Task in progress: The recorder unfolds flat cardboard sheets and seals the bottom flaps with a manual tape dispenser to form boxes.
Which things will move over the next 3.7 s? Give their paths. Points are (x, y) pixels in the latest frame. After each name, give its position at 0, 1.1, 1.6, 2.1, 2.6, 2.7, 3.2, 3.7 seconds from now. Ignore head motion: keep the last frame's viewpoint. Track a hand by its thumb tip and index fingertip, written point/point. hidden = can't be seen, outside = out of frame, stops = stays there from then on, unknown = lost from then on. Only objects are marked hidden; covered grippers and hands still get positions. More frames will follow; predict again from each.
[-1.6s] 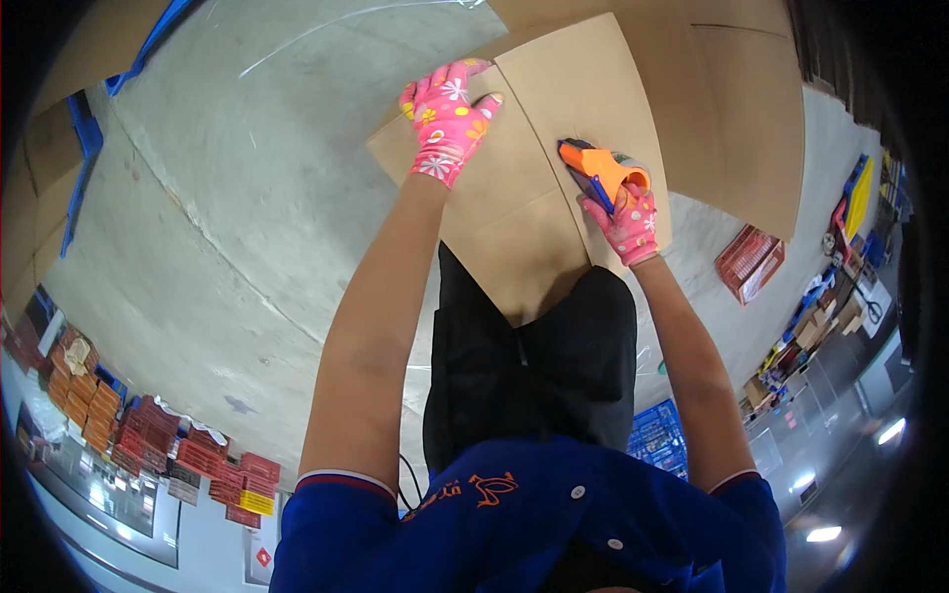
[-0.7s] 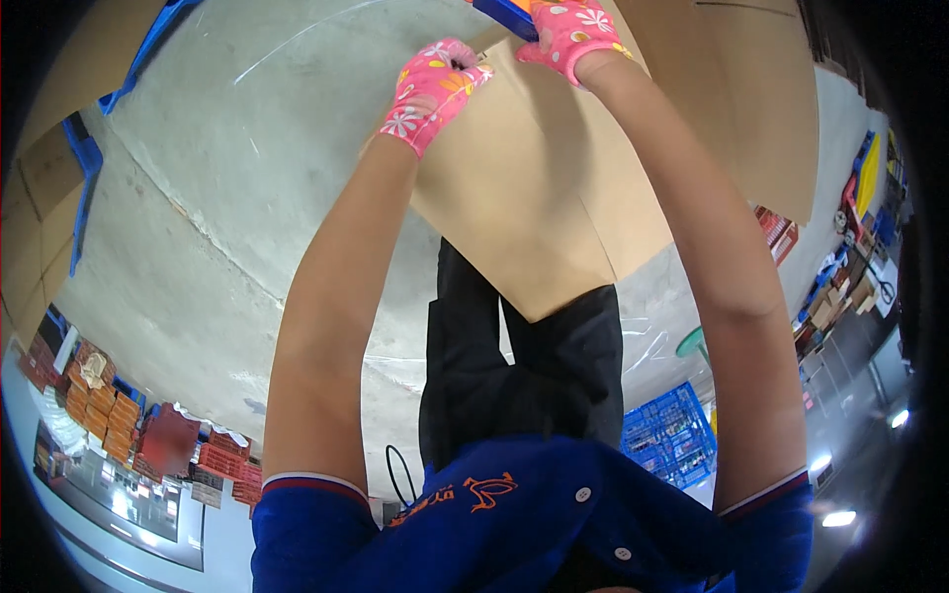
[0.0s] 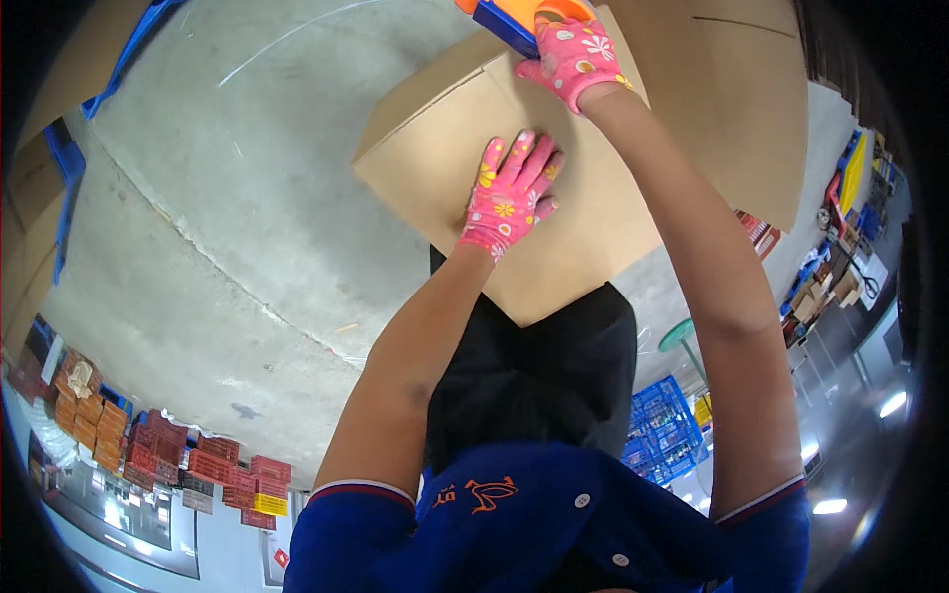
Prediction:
orange and blue tape dispenser: (519, 18) (534, 35) (524, 30) (589, 160) (565, 229) (557, 191) (549, 161) (537, 162)
brown cardboard box: (512, 170) (533, 197) (539, 186) (542, 181) (542, 181) (542, 181) (542, 181) (550, 162)
left hand: (552, 205)/(559, 158) (548, 188)/(559, 142) (536, 187)/(549, 143) (506, 148)/(507, 128) (516, 190)/(536, 170) (502, 135)/(518, 122) outside (440, 70)/(430, 69)
right hand: (524, 71)/(548, 45) (543, 61)/(561, 41) (542, 60)/(559, 39) (581, 203)/(591, 154) (570, 288)/(569, 237) (569, 267)/(560, 225) (567, 198)/(556, 190) (552, 200)/(545, 199)

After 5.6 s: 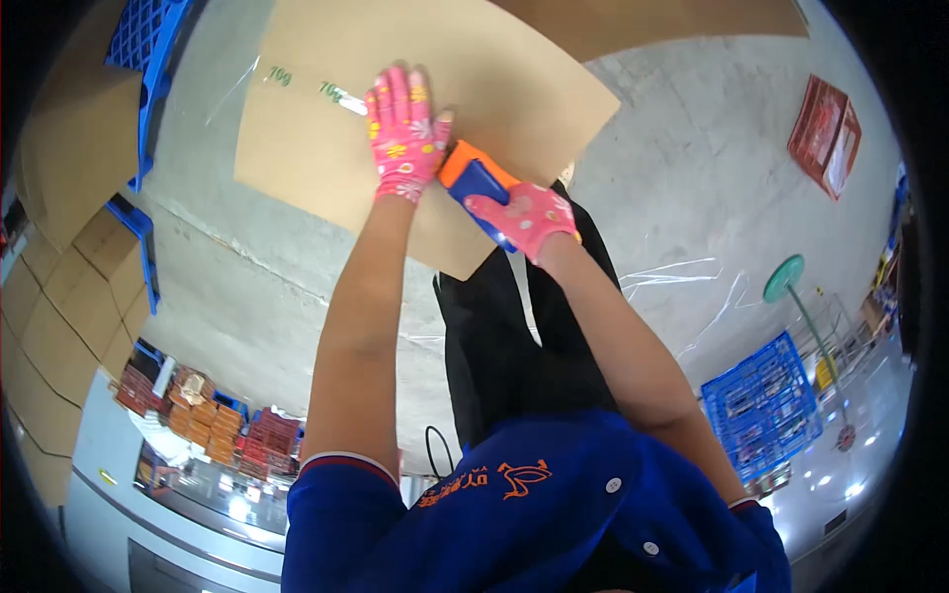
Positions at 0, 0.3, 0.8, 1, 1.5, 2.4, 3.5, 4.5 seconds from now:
orange and blue tape dispenser: (480, 187) (535, 233) (516, 204) (517, 205) (559, 226) (539, 210) hidden hidden
brown cardboard box: (415, 119) (444, 118) (510, 106) (504, 99) (483, 96) (446, 105) (405, 119) outside
left hand: (451, 112)/(419, 70) (409, 114)/(377, 74) (486, 193)/(434, 147) (506, 196)/(452, 151) (517, 201)/(458, 153) (506, 193)/(466, 154) (250, 22)/(257, 54) (120, 166)/(164, 127)
right hand: (475, 204)/(513, 219) (536, 256)/(556, 248) (512, 220)/(530, 227) (517, 224)/(533, 227) (564, 248)/(577, 241) (526, 214)/(533, 235) (556, 181)/(546, 181) unknown

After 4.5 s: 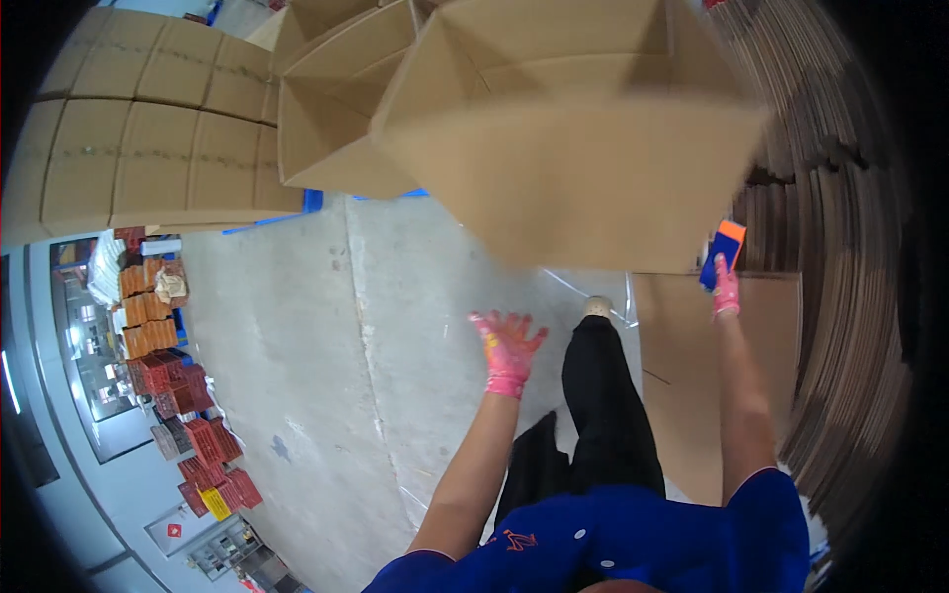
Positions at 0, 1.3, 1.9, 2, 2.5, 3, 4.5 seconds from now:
orange and blue tape dispenser: (722, 252) (664, 194) (635, 171) (641, 176) (603, 334) (567, 383) (576, 529)
brown cardboard box: (571, 133) (643, 101) (539, 96) (547, 93) stops
left hand: (465, 316)/(494, 310) (579, 147)/(579, 148) (484, 144)/(486, 131) (544, 189)/(543, 169) (605, 405)/(602, 389) (564, 451)/(558, 447) (618, 576)/(614, 567)
right hand: (715, 256)/(712, 257) (668, 180)/(653, 187) (630, 159)/(624, 188) (622, 173)/(636, 206) (588, 358)/(601, 346) (542, 418)/(545, 388) (563, 533)/(568, 518)

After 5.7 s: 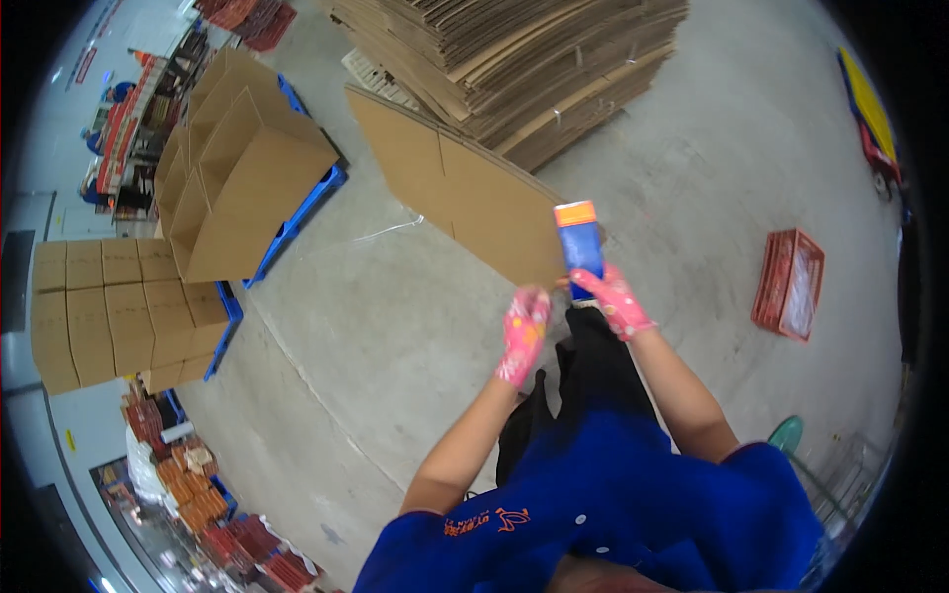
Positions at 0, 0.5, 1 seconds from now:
orange and blue tape dispenser: (580, 246) (568, 197) (577, 200)
left hand: (545, 299)/(541, 290) (526, 201)/(489, 205) (517, 211)/(478, 215)
right hand: (575, 274)/(573, 268) (555, 227)/(578, 224) (559, 233)/(585, 219)

